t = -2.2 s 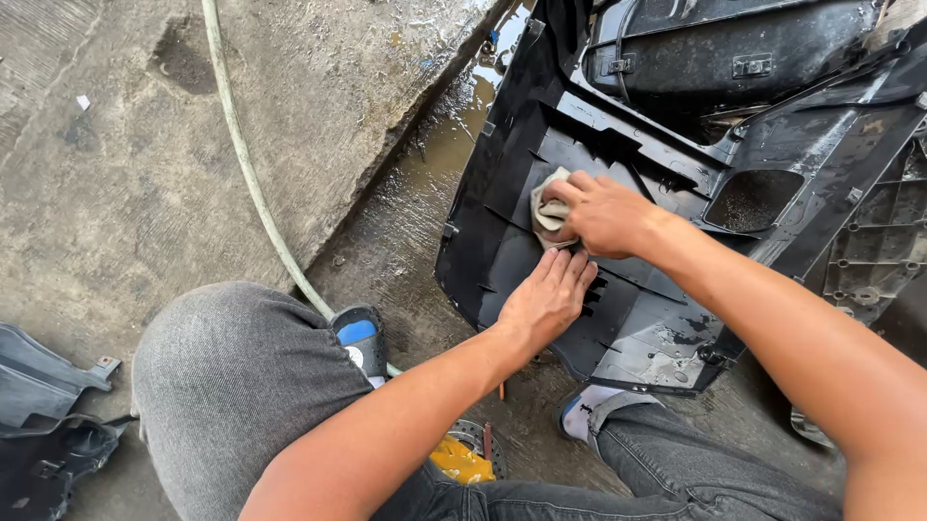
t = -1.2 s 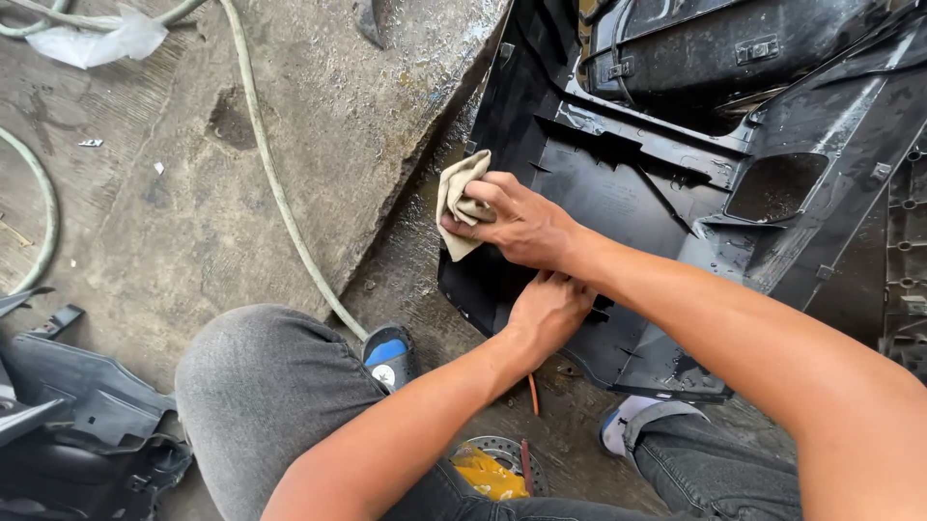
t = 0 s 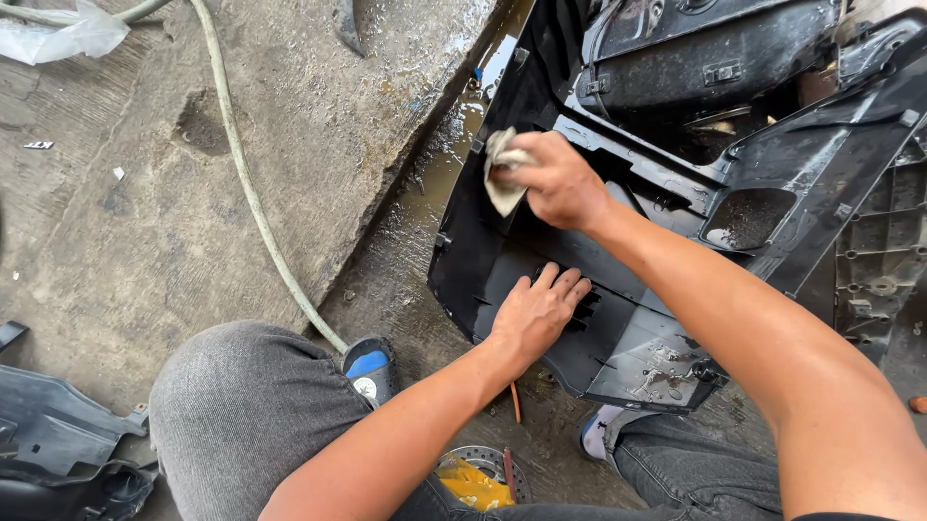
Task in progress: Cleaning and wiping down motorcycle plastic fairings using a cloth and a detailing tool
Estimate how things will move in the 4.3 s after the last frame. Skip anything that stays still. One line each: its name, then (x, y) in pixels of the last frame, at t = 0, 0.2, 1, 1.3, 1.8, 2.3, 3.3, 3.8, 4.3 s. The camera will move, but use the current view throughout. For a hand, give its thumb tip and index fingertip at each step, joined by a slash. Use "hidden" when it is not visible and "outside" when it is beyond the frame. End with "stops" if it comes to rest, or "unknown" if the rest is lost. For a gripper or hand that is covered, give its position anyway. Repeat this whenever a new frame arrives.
beige cloth: (504, 169) (550, 103) (550, 108) (530, 100) (557, 59) (546, 75) (510, 108) (500, 142) (498, 147)
right hand: (531, 173)/(495, 176) (552, 137)/(534, 92) (552, 129)/(544, 86) (534, 148)/(512, 99) (553, 104)/(542, 48) (554, 102)/(545, 66) (508, 125)/(493, 82) (494, 164)/(484, 134) (485, 123)/(487, 115)

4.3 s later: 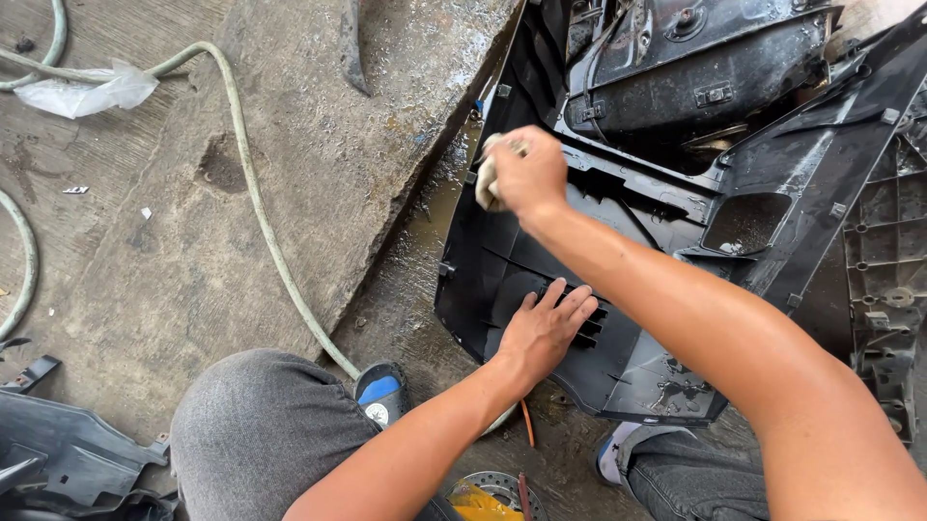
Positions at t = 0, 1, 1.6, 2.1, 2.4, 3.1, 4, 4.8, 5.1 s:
beige cloth: (492, 174) (468, 221) (492, 191) (530, 108) (493, 157) (516, 105) (543, 147) (712, 286) (887, 230)
left hand: (571, 319)/(593, 296) (572, 314)/(575, 307) (574, 313)/(581, 309) (578, 319)/(597, 295) (569, 327)/(590, 296) (576, 320)/(593, 293) (577, 310)/(595, 285) (574, 312)/(605, 283) (600, 308)/(624, 276)
right hand: (478, 151)/(481, 144) (460, 241)/(446, 217) (491, 214)/(474, 195) (538, 119)/(527, 87) (506, 171)/(488, 185) (514, 132)/(501, 119) (542, 185)/(550, 184) (742, 283)/(742, 283) outside/(902, 229)

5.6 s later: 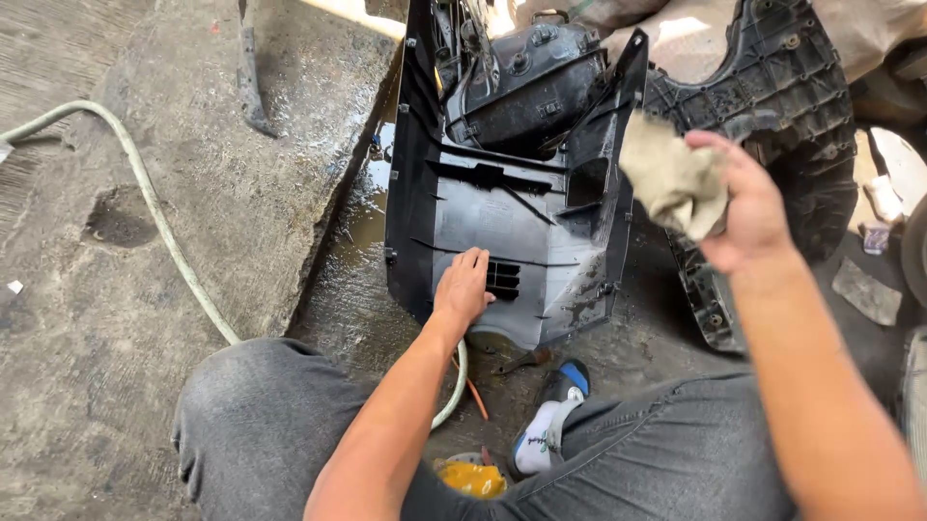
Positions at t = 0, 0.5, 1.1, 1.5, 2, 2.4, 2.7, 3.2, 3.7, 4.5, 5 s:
beige cloth: (672, 177) (679, 197) (567, 248) (464, 275) (465, 275) (461, 274) (457, 277) (454, 277) (485, 312) (470, 272) (492, 258)
black plastic fairing with vent slots: (495, 220) (488, 233) (486, 200) (476, 196) (476, 193) (468, 195) (466, 191) (470, 190) (464, 187) (487, 184) (495, 192)
left hand: (486, 301)/(484, 257) (478, 310)/(485, 276) (434, 232)/(448, 224) (432, 226)/(440, 226) (429, 266)/(448, 208) (402, 272)/(366, 283) (412, 266)/(363, 264) (417, 261)/(365, 271) (407, 249)/(353, 254) (418, 242)/(366, 239) (429, 237)/(373, 226)
right hand: (702, 175)/(690, 136) (712, 194)/(694, 167) (593, 248)/(563, 212) (457, 320)/(442, 298) (454, 324)/(444, 291) (448, 324)/(441, 288) (445, 318)/(441, 288) (452, 311)/(444, 293) (491, 313)/(482, 310) (471, 303)/(465, 298) (485, 286)/(470, 268)

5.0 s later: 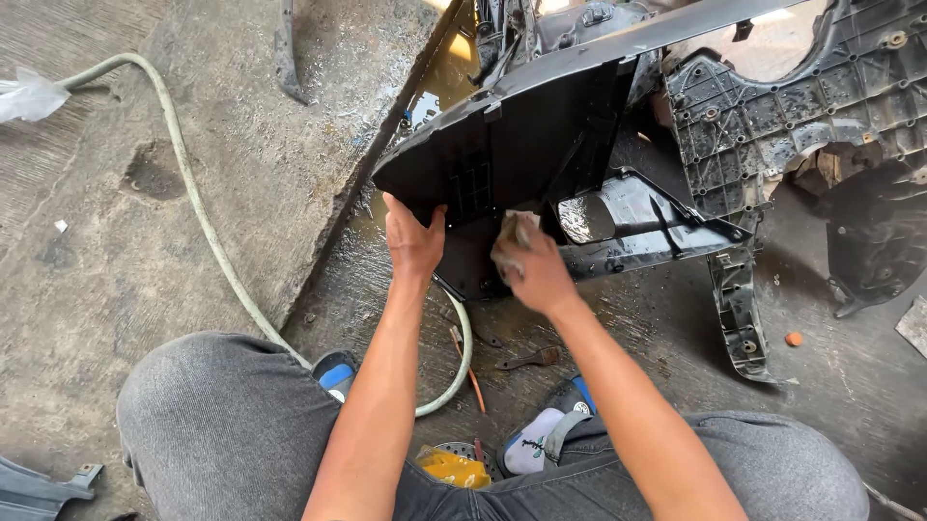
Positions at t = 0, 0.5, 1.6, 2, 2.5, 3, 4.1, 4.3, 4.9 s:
beige cloth: (516, 236) (521, 269) (524, 260) (522, 232) (499, 274) (497, 265) (539, 237) (536, 242) (537, 278)
black plastic fairing with vent slots: (529, 166) (526, 164) (521, 157) (530, 155) (530, 161) (527, 162) (535, 172) (543, 172) (548, 180)
left hand: (453, 206)/(396, 187) (443, 206)/(395, 189) (450, 204)/(394, 189) (452, 205)/(395, 187) (450, 210)/(401, 194) (450, 211)/(393, 198) (444, 212)/(386, 187) (454, 216)/(400, 191) (456, 217)/(421, 196)
right hand: (504, 264)/(491, 243) (525, 292)/(518, 284) (521, 266)/(524, 261) (505, 260)/(504, 227) (487, 290)/(492, 280) (502, 267)/(513, 260) (546, 245)/(546, 217) (534, 264)/(542, 223) (549, 297)/(551, 285)

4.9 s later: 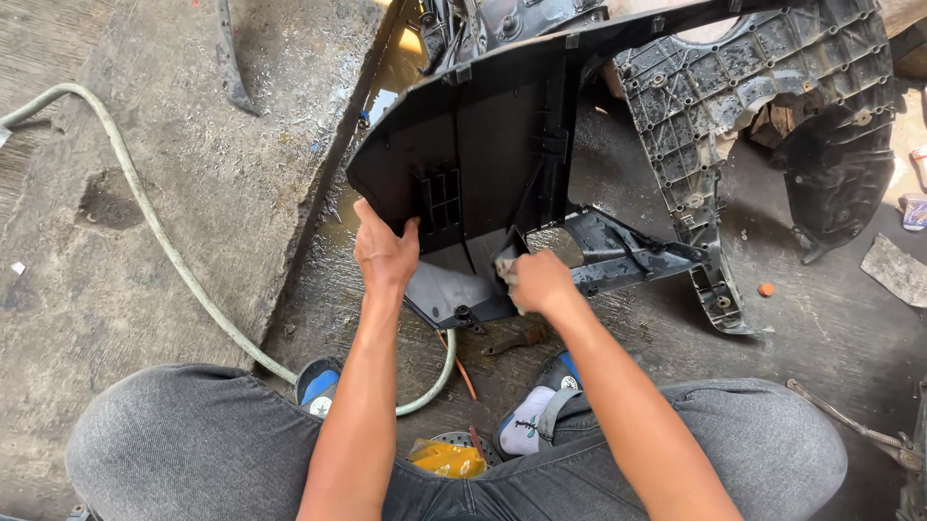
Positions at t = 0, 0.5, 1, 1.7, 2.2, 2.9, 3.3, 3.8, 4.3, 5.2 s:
beige cloth: (507, 274) (495, 247) (514, 276) (511, 279) (560, 252) (528, 254) (548, 251) (483, 261) (533, 264) (513, 270)
black plastic fairing with vent slots: (501, 177) (495, 171) (476, 172) (463, 169) (454, 160) (438, 169) (440, 162) (438, 162) (438, 164) (428, 163)
left hand: (415, 223)/(378, 206) (407, 213)/(361, 193) (390, 215)/(338, 194) (377, 209)/(308, 187) (353, 205)/(282, 182) (347, 201)/(268, 180) (338, 202)/(266, 175) (343, 202)/(266, 183) (343, 204)/(264, 182) (336, 197)/(281, 185)
right hand: (520, 290)/(521, 279) (501, 295)/(482, 260) (537, 290)/(515, 294) (534, 285)/(512, 293) (575, 237)/(551, 228) (546, 256)/(530, 254) (554, 260)/(560, 243) (495, 259)/(484, 261) (540, 260)/(532, 256) (522, 274)/(518, 265)

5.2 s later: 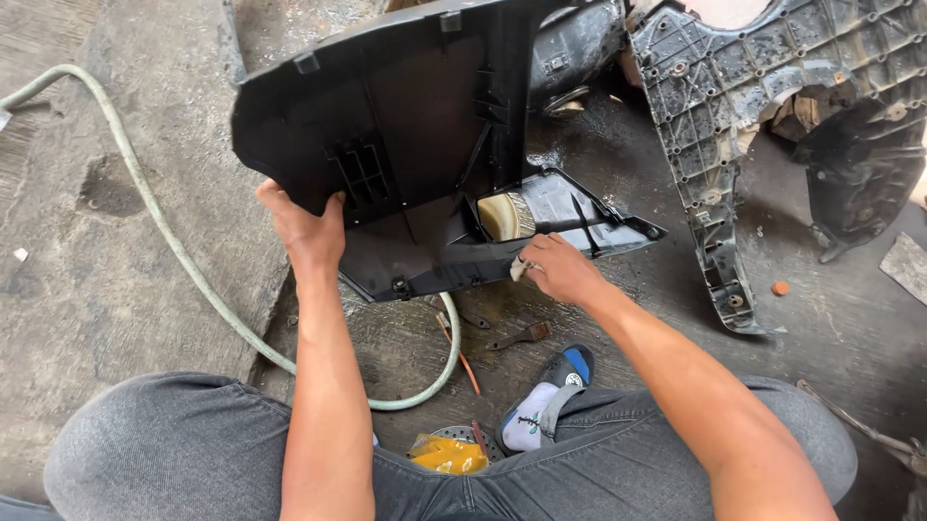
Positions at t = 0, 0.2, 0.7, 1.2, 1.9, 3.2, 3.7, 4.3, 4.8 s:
beige cloth: (520, 268) (517, 266) (505, 288) (541, 243) (575, 277) (589, 270) (601, 264) (610, 298) (530, 197)
black plastic fairing with vent slots: (435, 156) (428, 156) (433, 163) (447, 144) stops
left hand: (340, 191)/(284, 178) (337, 194)/(277, 181) (382, 219)/(359, 207) (488, 281)/(489, 248) (495, 282)/(490, 246) stops
right hand: (529, 272)/(525, 263) (517, 273)/(519, 267) (518, 290)/(514, 278) (525, 243)/(528, 212) (578, 265)/(583, 263) (601, 295)/(580, 290) (594, 303)/(589, 265) (597, 282)/(600, 294) (527, 219)/(518, 197)

